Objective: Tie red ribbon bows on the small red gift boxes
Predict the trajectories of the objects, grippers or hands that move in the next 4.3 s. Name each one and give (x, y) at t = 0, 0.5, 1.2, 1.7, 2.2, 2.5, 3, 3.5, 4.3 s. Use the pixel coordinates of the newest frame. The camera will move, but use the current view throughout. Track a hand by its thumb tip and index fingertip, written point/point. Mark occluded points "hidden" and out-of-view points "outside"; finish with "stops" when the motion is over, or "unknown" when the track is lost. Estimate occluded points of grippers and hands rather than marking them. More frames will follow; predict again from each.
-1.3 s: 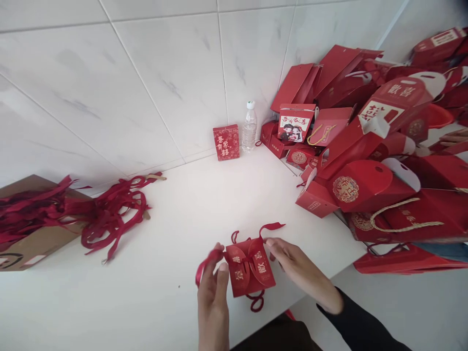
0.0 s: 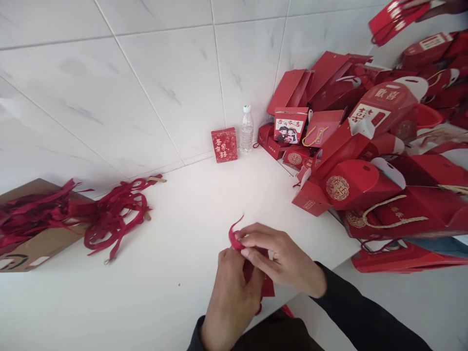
small red gift box with gold characters and cord handles: (257, 276) (255, 273) (243, 262) (245, 262) (255, 263) (260, 263) (255, 262) (262, 264) (261, 266)
red satin ribbon: (236, 240) (241, 247) (228, 267) (244, 251) (254, 258) (256, 252) (248, 247) (243, 247) (254, 263)
left hand: (259, 255)/(259, 267) (248, 254)/(251, 258) (213, 264)/(218, 261) (234, 256)/(235, 240) (212, 250)/(213, 258) (225, 264)/(243, 273) (218, 212)/(227, 213) (238, 256)/(238, 244) (218, 262)/(223, 267)
right hand: (246, 247)/(238, 250) (250, 254)/(251, 252) (251, 245)/(246, 254) (261, 252)/(258, 248) (260, 234)/(257, 239) (255, 227)/(257, 233) (249, 217)/(248, 217) (269, 228)/(264, 222) (268, 265)/(261, 245)

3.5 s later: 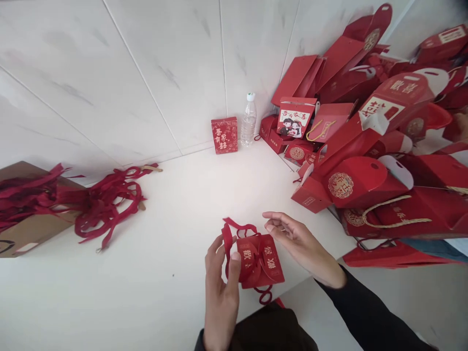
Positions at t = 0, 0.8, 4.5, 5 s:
small red gift box with gold characters and cord handles: (259, 260) (258, 262) (243, 267) (241, 273)
red satin ribbon: (240, 242) (250, 258) (236, 259) (238, 262)
left hand: (235, 251)/(234, 239) (214, 256)/(218, 261) unknown
right hand: (267, 224)/(262, 218) (265, 261)/(258, 241) (249, 251)/(246, 245) (249, 256)/(241, 244)

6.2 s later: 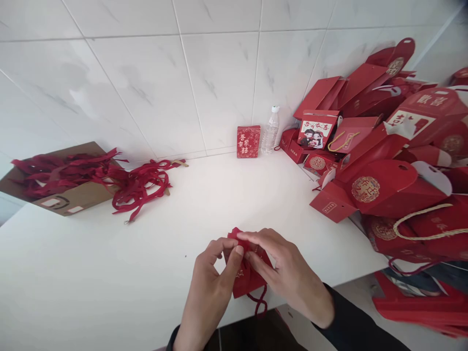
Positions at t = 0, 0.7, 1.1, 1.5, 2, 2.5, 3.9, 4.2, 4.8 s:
small red gift box with gold characters and cord handles: (247, 268) (252, 265) (256, 265) (260, 265) (257, 262) stops
red satin ribbon: (241, 242) (247, 241) (247, 240) (245, 247) (248, 243) (255, 247) stops
left hand: (241, 244)/(242, 250) (238, 243)/(243, 244) (250, 238)/(257, 242) (256, 242)/(264, 246) (252, 236)/(260, 246) (259, 248)/(256, 253) (243, 255)/(248, 256) (238, 269)/(243, 275) (242, 260)/(242, 253)
right hand: (252, 249)/(240, 240) (262, 250)/(261, 253) (254, 250)/(249, 252) (253, 235)/(243, 238) (258, 238)/(253, 240) (266, 255)/(249, 244) (267, 234)/(261, 239) (276, 232)/(272, 236) (269, 228)/(266, 234)

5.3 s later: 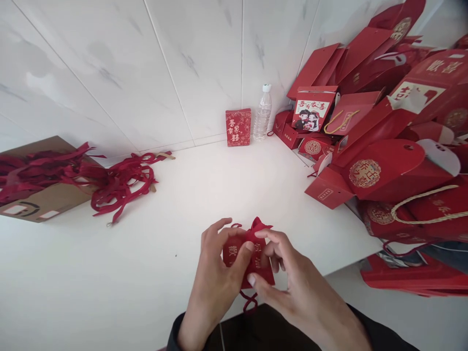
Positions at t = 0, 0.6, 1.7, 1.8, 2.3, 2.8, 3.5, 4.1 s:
red satin ribbon: (253, 239) (245, 250) (244, 256) (244, 257) (249, 260) (250, 266) (248, 260) (244, 258)
left hand: (243, 239)/(244, 236) (236, 231)/(236, 237) (245, 274)/(233, 254) (243, 278)/(239, 269) (233, 289)/(241, 295) (226, 291)/(229, 285) (240, 240)/(243, 227) unknown
right hand: (258, 268)/(257, 235) (258, 274)/(261, 280) (263, 233)/(250, 222) (251, 226)/(245, 228) (258, 226)/(258, 236) (269, 228)/(265, 223) (266, 286)/(267, 293) (263, 271)/(262, 271)

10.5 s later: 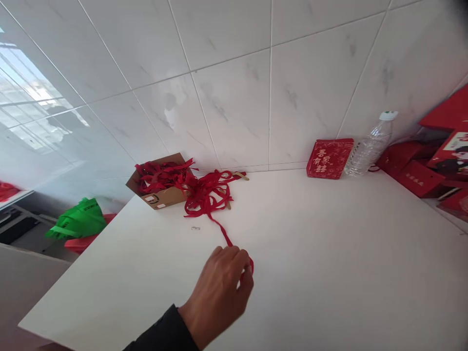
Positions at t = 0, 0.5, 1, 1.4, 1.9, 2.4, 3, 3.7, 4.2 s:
red satin ribbon: (228, 241) (357, 303) hidden hidden outside outside outside outside outside
small red gift box with round gold emblem and rounded flaps: hidden outside outside hidden (351, 304) (347, 338) (344, 332) stops

